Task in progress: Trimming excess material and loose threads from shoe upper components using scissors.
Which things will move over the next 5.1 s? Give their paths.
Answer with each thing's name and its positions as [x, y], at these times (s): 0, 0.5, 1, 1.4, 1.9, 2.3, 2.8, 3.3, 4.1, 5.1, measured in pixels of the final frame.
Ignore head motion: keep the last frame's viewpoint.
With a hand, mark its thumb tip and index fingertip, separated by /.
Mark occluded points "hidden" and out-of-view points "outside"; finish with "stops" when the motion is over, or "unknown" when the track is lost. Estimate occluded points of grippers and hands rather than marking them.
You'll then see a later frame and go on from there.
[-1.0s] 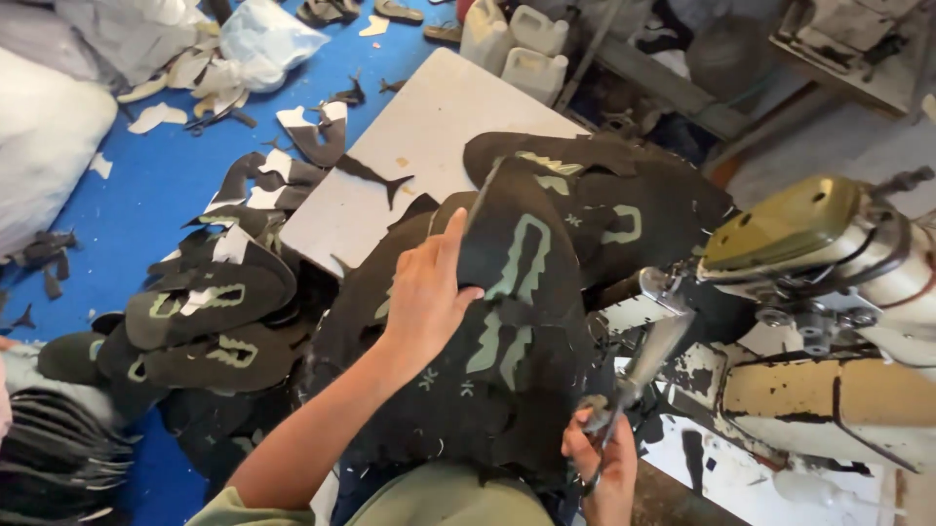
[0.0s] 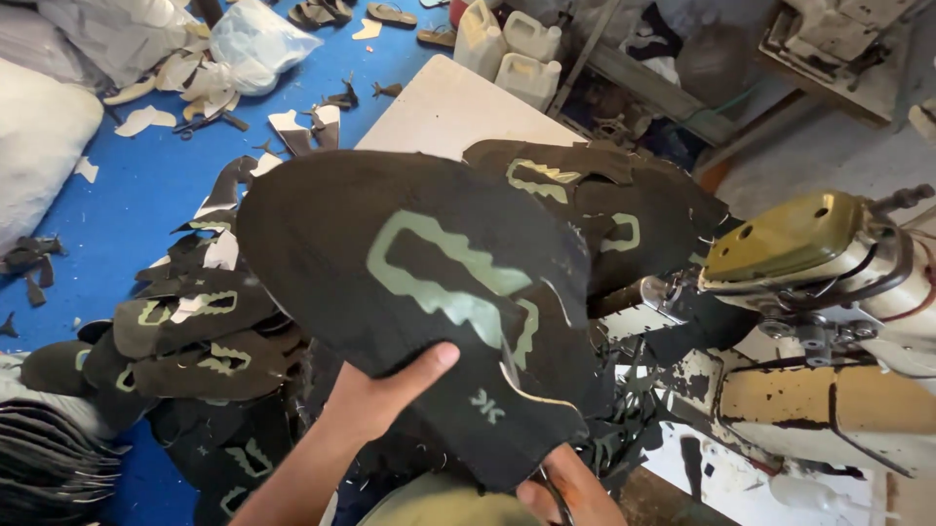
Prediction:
black shoe upper with green trim: [424, 285] [436, 299] [418, 290] [454, 309] [450, 307] [450, 303] [459, 307] [474, 328] [479, 341] [469, 350]
metal scissors: hidden hidden [515, 369] [535, 409] [521, 409] [511, 416] [507, 420] [510, 422] [520, 425] [510, 421]
left hand: [441, 350]/[437, 311] [459, 370]/[454, 337] [445, 361]/[442, 337] [461, 382]/[461, 359] [442, 378]/[441, 345] [419, 349]/[415, 304] [419, 348]/[423, 307] [427, 363]/[432, 322] [451, 388]/[452, 352] [442, 369]/[448, 326]

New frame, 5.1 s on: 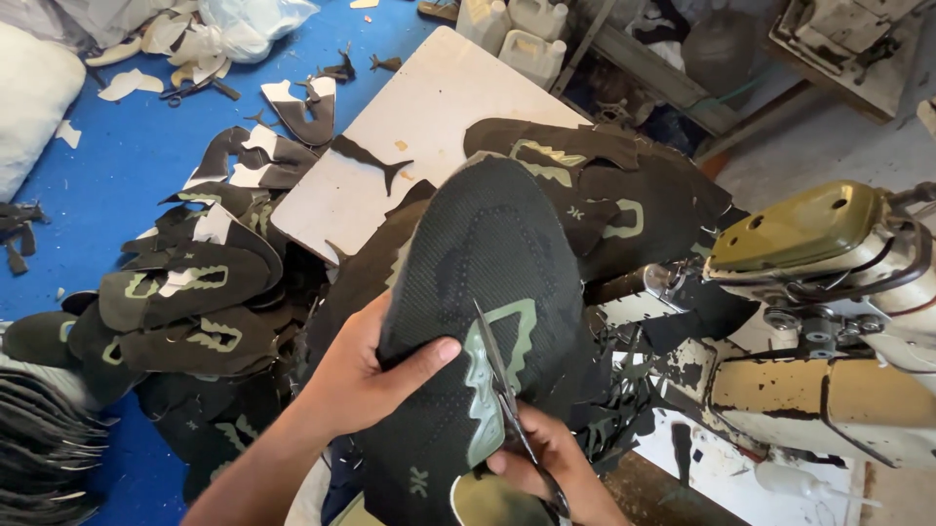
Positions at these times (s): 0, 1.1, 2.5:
black shoe upper with green trim: [475, 333] [478, 336] [505, 361]
metal scissors: [509, 405] [515, 399] [538, 416]
left hand: [448, 351]/[454, 308] [457, 338]/[461, 284] [446, 364]/[458, 308]
right hand: [494, 462]/[482, 423] [502, 448]/[486, 426] [532, 458]/[500, 393]

